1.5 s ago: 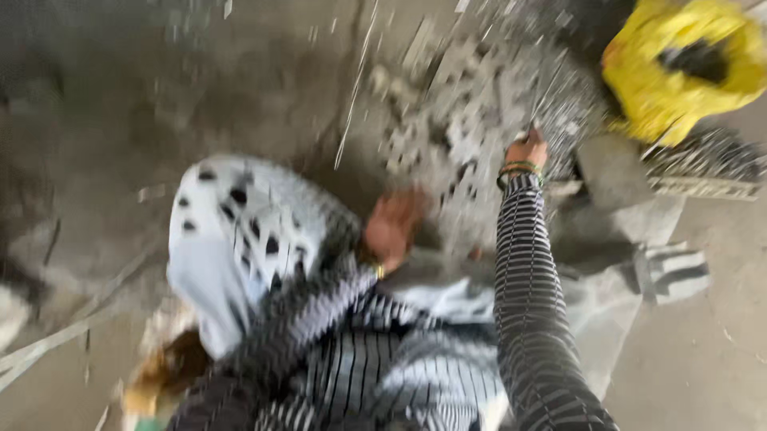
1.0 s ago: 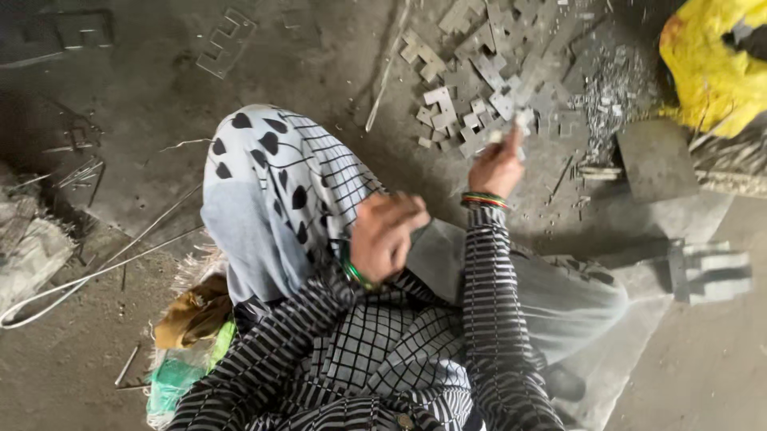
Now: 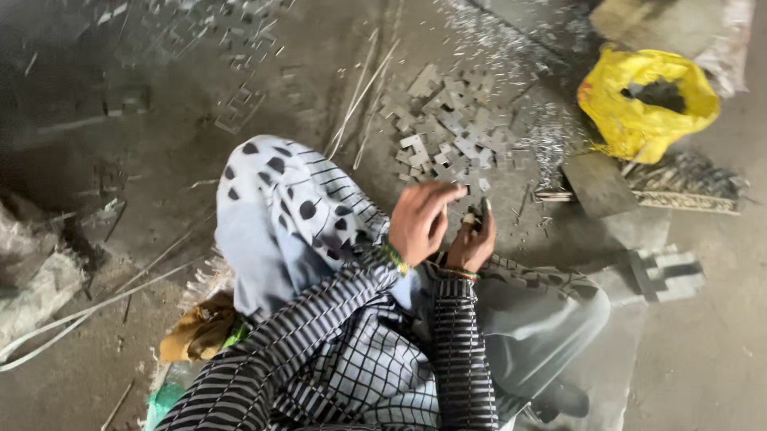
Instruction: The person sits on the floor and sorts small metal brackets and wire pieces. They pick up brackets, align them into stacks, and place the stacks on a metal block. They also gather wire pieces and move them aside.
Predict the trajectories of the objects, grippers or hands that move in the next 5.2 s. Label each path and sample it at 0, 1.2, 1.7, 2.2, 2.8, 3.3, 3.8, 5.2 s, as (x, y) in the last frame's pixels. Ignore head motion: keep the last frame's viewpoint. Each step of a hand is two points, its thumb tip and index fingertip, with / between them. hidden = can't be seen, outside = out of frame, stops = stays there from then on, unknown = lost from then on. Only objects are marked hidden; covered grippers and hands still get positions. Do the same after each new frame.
stack of E-shaped metal brackets: hidden hidden hidden hidden hidden (411, 170) (410, 161) (368, 147)
E-shaped metal bracket: hidden hidden (487, 209) (474, 208) (463, 199) (470, 187) hidden hidden
left hand: (443, 213)/(458, 193) (448, 189)/(458, 159) (260, 215)/(262, 182) (392, 158)/(381, 139) (422, 160)/(425, 169) (415, 151)/(424, 165) (415, 146)/(421, 153) (366, 130)/(385, 141)
right hand: (472, 222)/(485, 206) (563, 222)/(588, 205) (504, 206)/(506, 192) (488, 212)/(486, 206) (454, 210)/(476, 204) (469, 195)/(487, 186) (462, 176)/(459, 155) (418, 174)/(432, 163)

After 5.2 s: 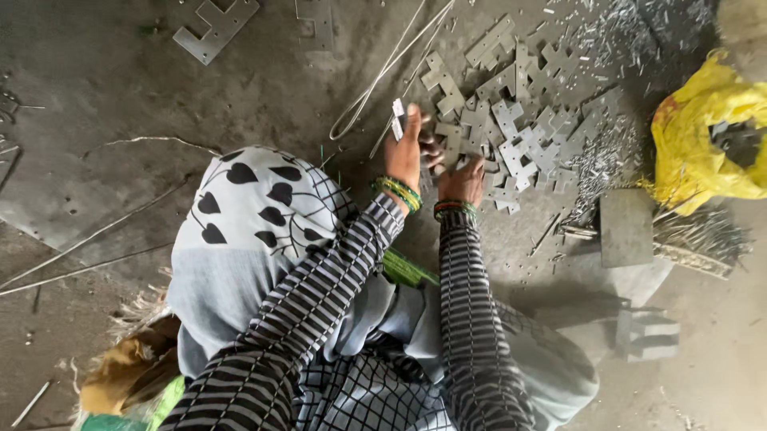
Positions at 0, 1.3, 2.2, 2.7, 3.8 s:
stack of E-shaped metal brackets: (404, 129) (419, 137) (435, 168) (437, 164) (434, 159)
left hand: (410, 110)/(429, 124) (415, 103)/(431, 111) (448, 131)/(451, 150) stops
right hand: (449, 166)/(471, 157) (451, 150)/(454, 123) (472, 224)/(481, 214) (477, 212)/(498, 206) (473, 198)/(485, 194)

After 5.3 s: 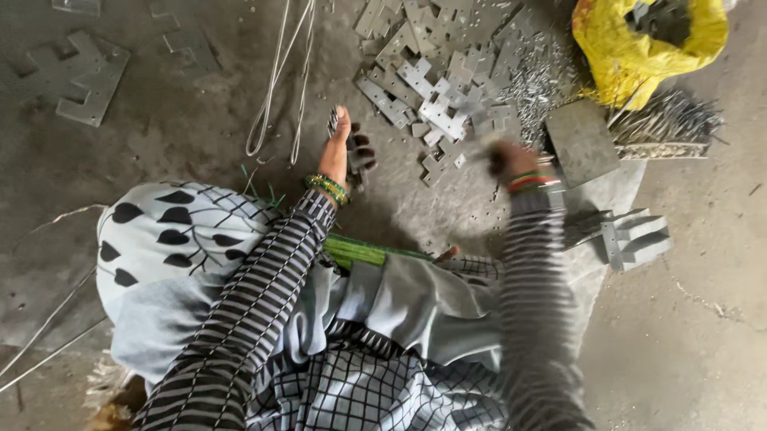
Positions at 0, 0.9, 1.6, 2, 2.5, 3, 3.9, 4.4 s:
stack of E-shaped metal brackets: (348, 146) (359, 154) (362, 156) (378, 168) (356, 150) (366, 141) (347, 152) (365, 143)
E-shaped metal bracket: hidden (412, 161) (419, 154) (416, 154) (411, 133) hidden hidden hidden
left hand: (339, 115)/(360, 130) (357, 120)/(371, 142) (364, 119)/(379, 141) (378, 136)/(395, 158) (352, 115)/(365, 133) (350, 107)/(379, 122) (341, 113)/(357, 127) (349, 110)/(382, 128)
right hand: (488, 163)/(488, 154) (431, 169)/(447, 145) (437, 138)/(442, 136) (446, 140)/(456, 111) (401, 152)/(428, 126) (419, 126)/(418, 118) (410, 157)/(421, 156) (393, 95)/(400, 76)

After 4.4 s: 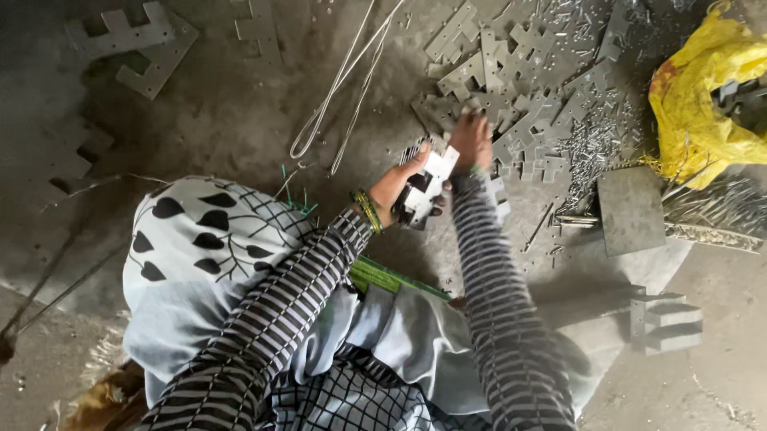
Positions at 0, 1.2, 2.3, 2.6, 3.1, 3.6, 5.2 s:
stack of E-shaped metal brackets: (425, 182) (404, 179) (433, 209) (425, 194) (402, 172) (413, 179) (373, 152)
left hand: (420, 147)/(446, 169) (417, 152)/(420, 164) (441, 170)/(447, 184) (437, 171)/(448, 183) (411, 146)/(420, 156) (429, 157)/(432, 166) (365, 121)/(386, 135)
right hand: (460, 130)/(472, 113) (570, 209)/(586, 199) (479, 161)/(492, 136) (443, 170)/(458, 131) (496, 184)/(509, 160) (515, 193)/(518, 186) (663, 164)/(652, 159)

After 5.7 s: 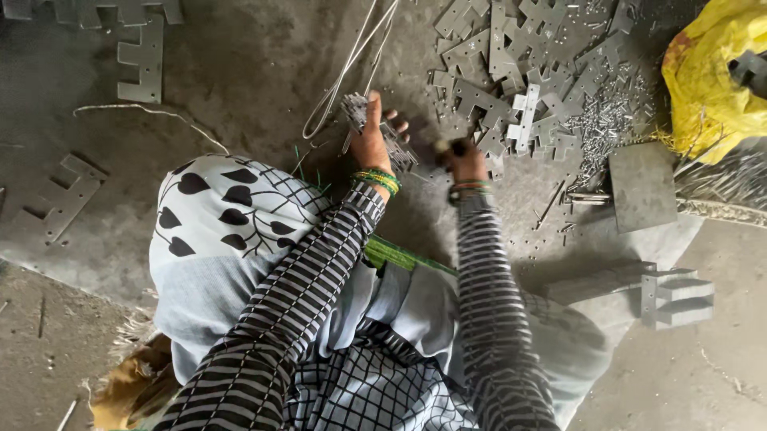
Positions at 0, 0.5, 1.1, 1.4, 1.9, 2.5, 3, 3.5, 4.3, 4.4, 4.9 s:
stack of E-shaped metal brackets: (379, 132) (446, 168) (424, 136) (421, 138) (418, 138) (415, 141) (418, 141) (423, 136) (430, 118) (428, 120) (427, 124)
E-shaped metal bracket: (524, 117) (524, 117) (524, 117) (524, 117) (524, 117) (524, 117) (524, 117) (523, 100) (445, 100) (440, 99) hidden
left hand: (374, 94)/(379, 102) (452, 135)/(465, 147) (429, 108)/(442, 118) (424, 108)/(435, 117) (422, 108)/(430, 114) (422, 110)/(428, 113) (425, 115)/(431, 122) (431, 114)/(432, 115) (416, 94)/(451, 103) (418, 95)/(449, 99) (402, 94)/(446, 99)
right hand: (442, 146)/(447, 139) (476, 158)/(485, 138) (465, 193)/(479, 173) (461, 181)/(482, 166) (454, 199)/(463, 192) (459, 190)/(460, 191) (617, 132)/(626, 124) (521, 133)/(535, 123) (492, 119)/(494, 104) (498, 134)/(489, 121) (510, 183)/(514, 152)

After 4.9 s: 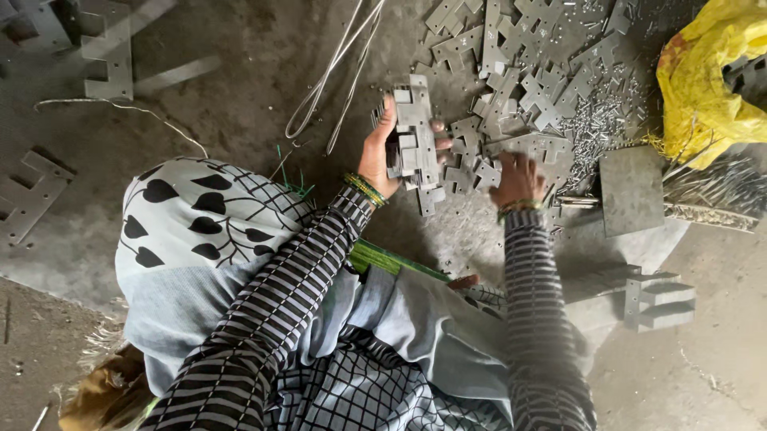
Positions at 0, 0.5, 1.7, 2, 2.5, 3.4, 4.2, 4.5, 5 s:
stack of E-shaped metal brackets: (411, 134) (413, 132) (436, 143) (431, 140) (421, 132) (425, 136) (421, 128) stops
E-shaped metal bracket: hidden hidden hidden hidden hidden hidden (489, 104) (504, 107) (494, 122)
left hand: (386, 103)/(432, 108) (422, 119)/(433, 118) (428, 128)/(453, 125) (434, 123)/(446, 120) (431, 124)/(429, 116) (396, 105)/(448, 111) (417, 119)/(435, 112) (423, 118)/(415, 113) (418, 117)/(425, 108)
right hand: (496, 190)/(500, 159) (492, 216)/(510, 190) (513, 155)/(521, 120) (510, 197)/(524, 170) (496, 196)/(509, 190) (487, 174)/(494, 156) (490, 123)/(506, 108) (500, 130)/(498, 122) (498, 135)/(502, 134)

